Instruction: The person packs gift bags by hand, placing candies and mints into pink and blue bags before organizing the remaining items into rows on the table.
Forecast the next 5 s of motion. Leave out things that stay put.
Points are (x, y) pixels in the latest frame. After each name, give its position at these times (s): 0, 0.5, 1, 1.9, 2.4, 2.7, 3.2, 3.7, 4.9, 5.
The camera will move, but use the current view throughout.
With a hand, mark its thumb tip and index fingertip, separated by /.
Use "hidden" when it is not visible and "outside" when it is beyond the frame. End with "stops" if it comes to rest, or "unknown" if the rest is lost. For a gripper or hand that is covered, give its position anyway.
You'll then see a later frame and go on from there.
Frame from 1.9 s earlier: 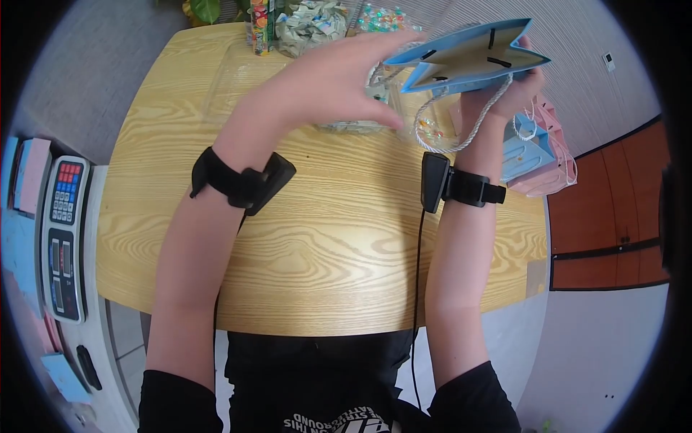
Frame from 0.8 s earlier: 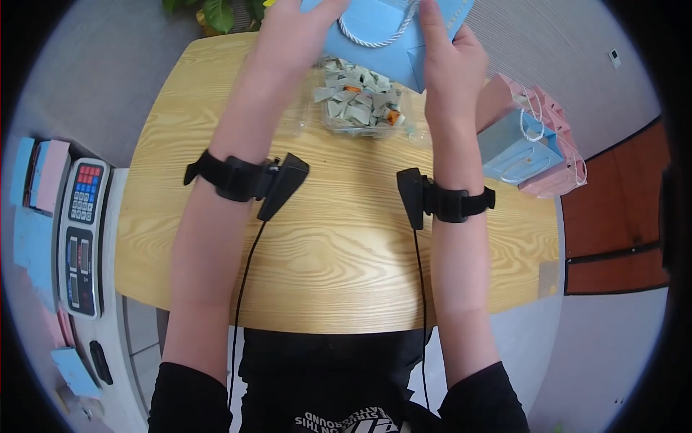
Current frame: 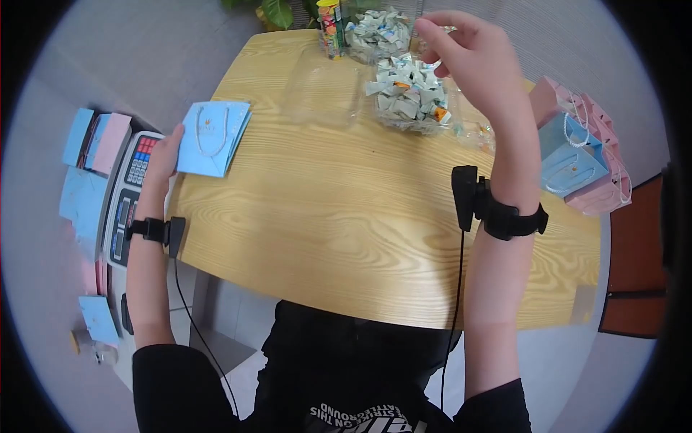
blue paper gift bag: (213, 137) (219, 151) (212, 153) stops
blue paper gift bag: (571, 155) (571, 155) (571, 155) (545, 158) (547, 82) (506, 65) (505, 63) (580, 71) (551, 98) (546, 98)
left hand: (180, 126)/(185, 143) (223, 169)/(215, 142) (280, 109)/(281, 66) (584, 156)/(573, 123) (519, 105)/(513, 82) (514, 58)/(500, 43) (490, 1)/outside (389, 46)/(379, 33) (458, 134)/(463, 124) (459, 133)/(463, 123)
right hand: (413, 23)/(418, 23) (483, 35)/(477, 36) (586, 141)/(598, 126) (579, 168)/(573, 145) (567, 99)/(571, 79) (568, 58)/(594, 25) (556, 40)/(488, 11) (598, 76)/(576, 62) (580, 86)/(573, 97) (578, 81)/(570, 84)

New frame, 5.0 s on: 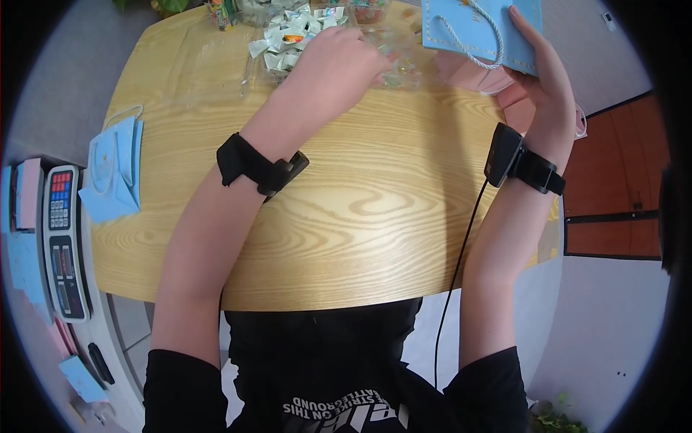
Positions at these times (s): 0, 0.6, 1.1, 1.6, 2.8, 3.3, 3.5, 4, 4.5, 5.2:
blue paper gift bag: (479, 30) (469, 25) (441, 24) (443, 25) (449, 3) outside outside outside outside (147, 40)
left hand: (375, 79)/(379, 67) (373, 77)/(374, 67) (374, 78)/(372, 70) (366, 71)/(371, 69) (393, 51)/(387, 34) (425, 27)/outside (415, 29)/outside (367, 7)/outside outside (101, 213)/(89, 178)
right hand: (520, 10)/(507, 16) outside (472, 1)/outside (469, 5)/outside outside outside outside outside outside (140, 66)/(156, 58)

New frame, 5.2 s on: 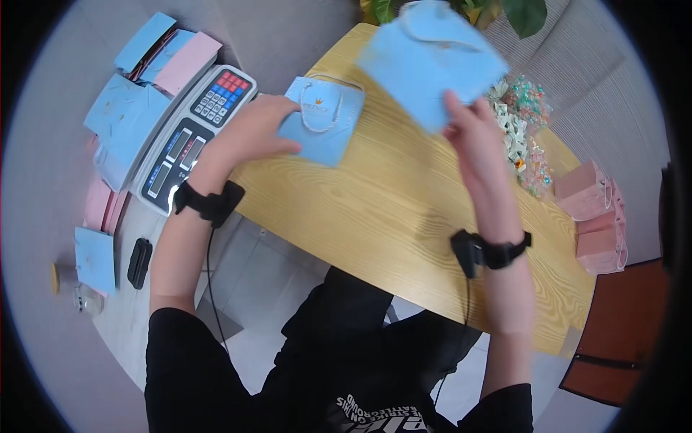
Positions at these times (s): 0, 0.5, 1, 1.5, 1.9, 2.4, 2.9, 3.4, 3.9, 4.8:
blue paper gift bag: (432, 65) (330, 113) (319, 121) (315, 117) stops
pink paper gift bag: (601, 249) (601, 249) (601, 249) (601, 249) (601, 256) (569, 248) (559, 238) (551, 227) (512, 194) (515, 189)
bunch of colorful candy sticks: hidden hidden hidden hidden hidden hidden (546, 230) (527, 222) hidden hidden
left hand: (290, 143)/(296, 108) (291, 146)/(296, 121) (273, 158)/(301, 118) (368, 131)/(397, 99) (559, 220)/(577, 210) (553, 214)/(575, 200) (556, 216)/(562, 217) (521, 216)/(531, 188) (464, 216)/(476, 177) (423, 209)/(454, 165)
right hand: (451, 93)/(448, 92) (344, 109)/(351, 110) (389, 125)/(410, 141) (617, 207)/(619, 209) (602, 240)/(610, 233) (572, 209)/(572, 189) (567, 224)/(573, 191) (570, 206)/(572, 191) (535, 234)/(542, 165) (522, 206)/(532, 164)

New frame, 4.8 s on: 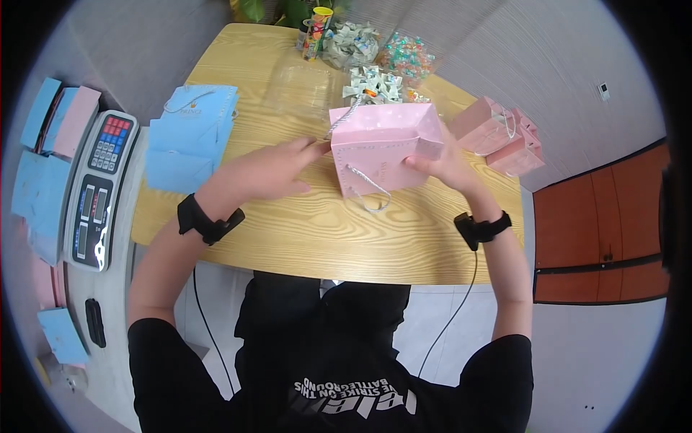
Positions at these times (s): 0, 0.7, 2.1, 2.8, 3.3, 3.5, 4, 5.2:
pink paper gift bag: (384, 148) (361, 142) (494, 180) (451, 70) (374, 66) (355, 93) (291, 29) (219, 90)
bunch of colorful candy sticks: hidden (327, 182) (390, 184) (379, 184) stops
left hand: (306, 190)/(327, 140) (312, 204)/(322, 159) (386, 204)/(407, 166) (433, 96)/(398, 51) (356, 70)/(345, 22) (338, 57)/(322, 11) (200, 162)/(195, 123) (186, 209)/(184, 152)
right hand: (404, 161)/(411, 116) (388, 158)/(385, 103) (494, 185)/(502, 153) (482, 80)/(475, 72) (444, 79)/(444, 69) (379, 111)/(377, 90) (309, 33)/(309, 26) (248, 98)/(257, 90)

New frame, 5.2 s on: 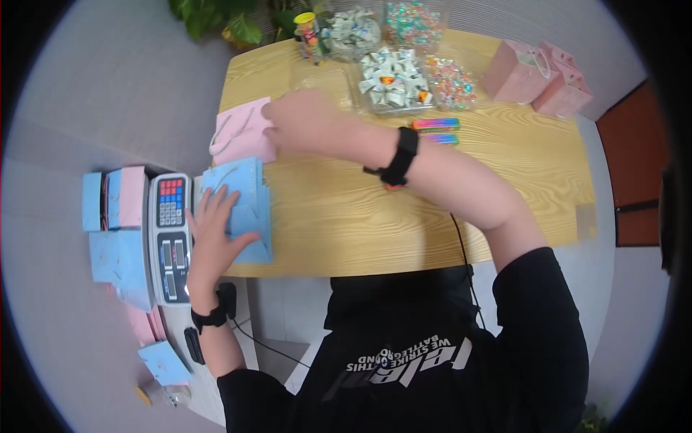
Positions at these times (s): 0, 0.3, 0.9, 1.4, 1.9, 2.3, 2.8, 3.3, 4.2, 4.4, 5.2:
pink paper gift bag: (517, 73) (517, 73) (520, 102) (532, 121) (532, 126) (581, 116) (523, 146) (498, 138) (538, 140) (551, 143) (538, 134)
bunch of colorful candy sticks: (436, 133) (436, 133) (436, 133) (436, 133) (436, 133) (436, 133) (456, 168) (410, 166) (415, 167) (419, 166) (422, 167)
bunch of green mint packets: hidden hidden (518, 100) (525, 118) (543, 111) (559, 105) (509, 138) (456, 171) (467, 156) stops
left hand: (253, 240)/(236, 195) (272, 231)/(260, 167) (480, 173)/(500, 134) (513, 130)/(515, 120) (522, 130)/(517, 121) (564, 131)/(554, 116) (445, 187)/(458, 153) (394, 163)/(396, 135) (391, 166)/(390, 131) (395, 165)/(399, 129) (397, 174)/(402, 142)
right hand: (271, 134)/(276, 122) (480, 50)/(482, 37) (543, 123)/(533, 115) (557, 127)/(561, 125) (544, 142)/(543, 127) (588, 150)/(559, 115) (548, 157)/(540, 131) (520, 153)/(527, 105) (552, 151)/(557, 106) (567, 153)/(573, 112) (551, 149)/(556, 99)

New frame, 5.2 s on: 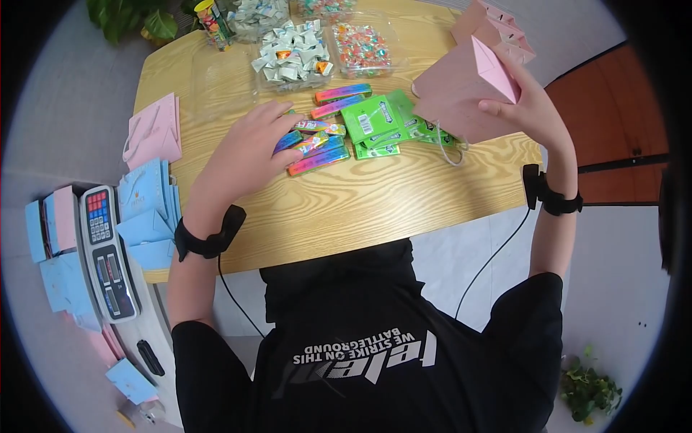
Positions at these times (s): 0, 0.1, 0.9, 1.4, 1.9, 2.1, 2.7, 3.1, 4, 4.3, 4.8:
pink paper gift bag: (467, 92) (472, 88) (390, 24) (361, 24) (331, 40) (311, 24) (112, 100) (142, 87) (154, 126) (153, 126) (154, 116)
bunch of colorful candy sticks: (316, 141) (315, 140) (273, 151) stops
left hand: (295, 153)/(298, 117) (295, 153)/(297, 117) (382, 89)/(372, 46) (337, 57)/(301, 20) (280, 53)/(257, 27) (269, 70)/(228, 32) (86, 116)/(97, 95) (135, 158)/(132, 149) (153, 168)/(137, 139) (154, 170)/(138, 141) (144, 164)/(131, 132)
right hand: (480, 105)/(485, 52) (490, 101)/(495, 50) (443, 26)/(397, 17) (392, 35)/(372, 24) (366, 30)/(354, 24) (353, 21)/(350, 7) (125, 65)/(137, 19) (151, 64)/(152, 53) (167, 96)/(169, 88) (165, 87)/(168, 87) (234, 58)/(227, 43)

